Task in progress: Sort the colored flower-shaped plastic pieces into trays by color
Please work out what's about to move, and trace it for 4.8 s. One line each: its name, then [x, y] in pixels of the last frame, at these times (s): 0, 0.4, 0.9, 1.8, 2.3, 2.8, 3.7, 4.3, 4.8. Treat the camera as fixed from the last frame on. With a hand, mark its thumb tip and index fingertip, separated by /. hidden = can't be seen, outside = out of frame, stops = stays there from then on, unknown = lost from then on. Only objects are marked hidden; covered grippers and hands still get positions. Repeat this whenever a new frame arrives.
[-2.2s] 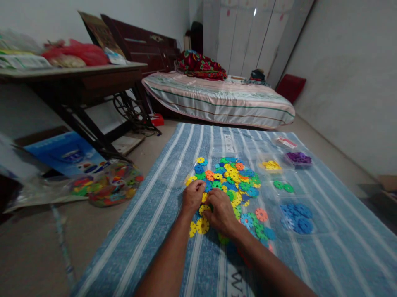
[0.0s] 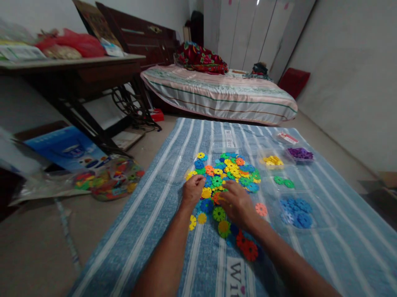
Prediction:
yellow flower piece: [207, 193] [207, 193] [207, 193] [207, 193] [207, 193] [207, 195] [228, 176] hidden hidden
yellow flower piece: hidden hidden hidden hidden hidden hidden [207, 195] [204, 197] [218, 192]
right hand: [222, 198]/[220, 199] [203, 218]/[202, 217] [225, 192]/[224, 196] [186, 226]/[188, 216] [249, 171]/[250, 176] [207, 196]/[210, 192] [229, 179]/[227, 184] [203, 202]/[207, 197] [209, 197]/[206, 199]

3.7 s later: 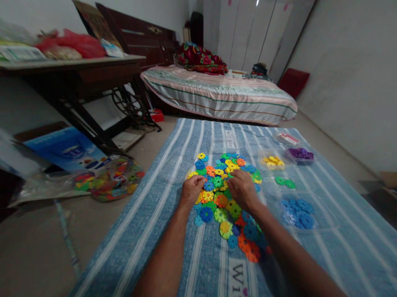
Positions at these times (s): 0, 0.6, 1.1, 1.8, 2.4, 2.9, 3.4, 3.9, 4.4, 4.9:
yellow flower piece: [208, 196] [205, 198] [219, 192] [241, 185] hidden hidden hidden hidden hidden hidden
left hand: [205, 180]/[206, 181] [205, 180]/[206, 182] [205, 179]/[206, 181] [202, 178]/[203, 179] [204, 178]/[206, 180] [205, 178]/[207, 181] [200, 178]/[202, 179] [203, 186]/[203, 186] [203, 189]/[203, 186] [206, 194]/[206, 182]
right hand: [230, 180]/[228, 185] [205, 203]/[208, 198] [210, 198]/[207, 199] [236, 180]/[235, 184] [204, 203]/[203, 207] [201, 210]/[202, 209] [247, 170]/[245, 175] [218, 197]/[219, 191] [217, 226]/[216, 215] [241, 215]/[239, 218]

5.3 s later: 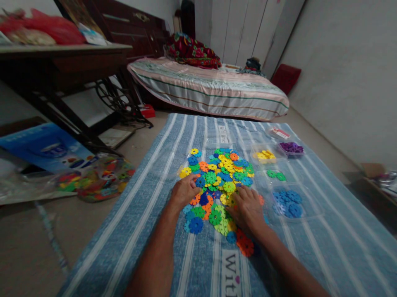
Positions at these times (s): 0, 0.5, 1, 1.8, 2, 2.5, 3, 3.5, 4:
yellow flower piece: hidden hidden [230, 188] [230, 188] [230, 188] [230, 190] [264, 155] hidden hidden
right hand: [229, 205]/[232, 198] [237, 196]/[234, 203] [250, 166]/[249, 166] [249, 167]/[250, 170] [254, 162]/[254, 159] [231, 193]/[230, 190] [259, 156]/[258, 155] [225, 203]/[224, 196] [225, 201]/[226, 201]

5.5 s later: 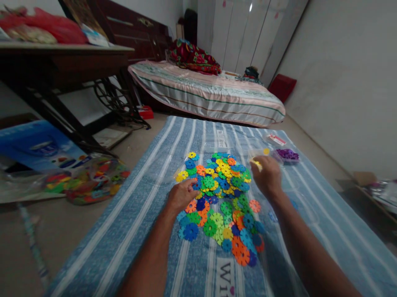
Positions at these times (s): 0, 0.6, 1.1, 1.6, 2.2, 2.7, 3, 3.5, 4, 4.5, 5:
pile of mixed-color flower pieces: [220, 198] [220, 198] [220, 198] [220, 198] [219, 198] [213, 188] [218, 188] [222, 189] [224, 188] [226, 189] [230, 187]
left hand: [197, 192]/[197, 184] [196, 189]/[197, 185] [194, 189]/[198, 185] [195, 188]/[198, 184] [195, 186]/[195, 183] [195, 185]/[192, 182] [189, 202]/[184, 195] [207, 231]/[204, 207] [215, 215]/[214, 204] [212, 210]/[211, 208] [218, 209]/[213, 218]
right hand: [252, 163]/[250, 162] [197, 198]/[197, 196] [197, 194]/[197, 194] [233, 172]/[230, 179] [232, 248]/[240, 217] [216, 217]/[217, 204] [224, 206]/[220, 203] [236, 198]/[232, 197] [238, 197]/[236, 204] [238, 196]/[235, 192] [230, 214]/[226, 207]

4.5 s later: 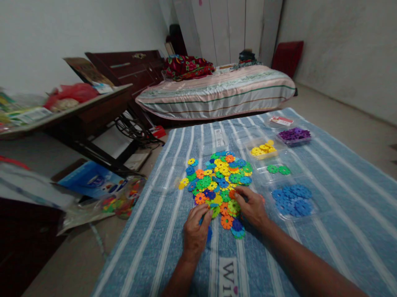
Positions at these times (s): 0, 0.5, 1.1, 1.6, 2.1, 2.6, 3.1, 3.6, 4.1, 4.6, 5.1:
green flower piece: hidden [207, 217] [217, 214] hidden hidden hidden hidden hidden hidden hidden hidden
green flower piece: hidden hidden hidden [204, 216] [204, 216] [203, 219] [217, 211] hidden hidden hidden hidden
left hand: [210, 212]/[211, 211] [213, 212]/[211, 220] [217, 215]/[221, 212] [206, 218]/[207, 211] [203, 216]/[201, 210] [200, 217]/[199, 219] [214, 217]/[216, 215] [208, 213]/[208, 210] [221, 214]/[222, 215] [238, 224]/[239, 211] [219, 214]/[218, 205]
right hand: [235, 194]/[233, 191] [224, 215]/[221, 209] [225, 215]/[219, 214] [247, 192]/[241, 191] [241, 198]/[241, 205] [228, 216]/[227, 222] [224, 216]/[220, 214] [266, 174]/[261, 171] [227, 217]/[224, 216] [264, 175]/[261, 174] [236, 206]/[237, 209]

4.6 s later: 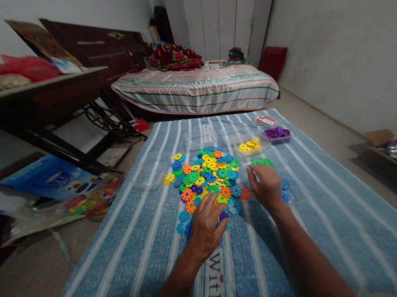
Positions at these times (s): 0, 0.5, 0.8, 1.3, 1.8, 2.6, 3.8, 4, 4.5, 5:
green flower piece: hidden [223, 220] [223, 220] [223, 220] [223, 220] [223, 220] [259, 165] [261, 169] stops
left hand: [225, 218]/[226, 206] [206, 209]/[205, 201] [204, 210]/[204, 203] [217, 219]/[214, 208] [203, 220]/[207, 214] [218, 222]/[216, 220] [205, 217]/[209, 215] [202, 216]/[206, 209] stops
right hand: [250, 170]/[247, 169] [223, 201]/[224, 204] [226, 200]/[226, 200] [229, 198]/[228, 201] [229, 198]/[226, 195] [232, 191]/[229, 190] [252, 164]/[251, 161] [225, 201]/[221, 200] [226, 211]/[225, 208] [221, 209]/[218, 209]

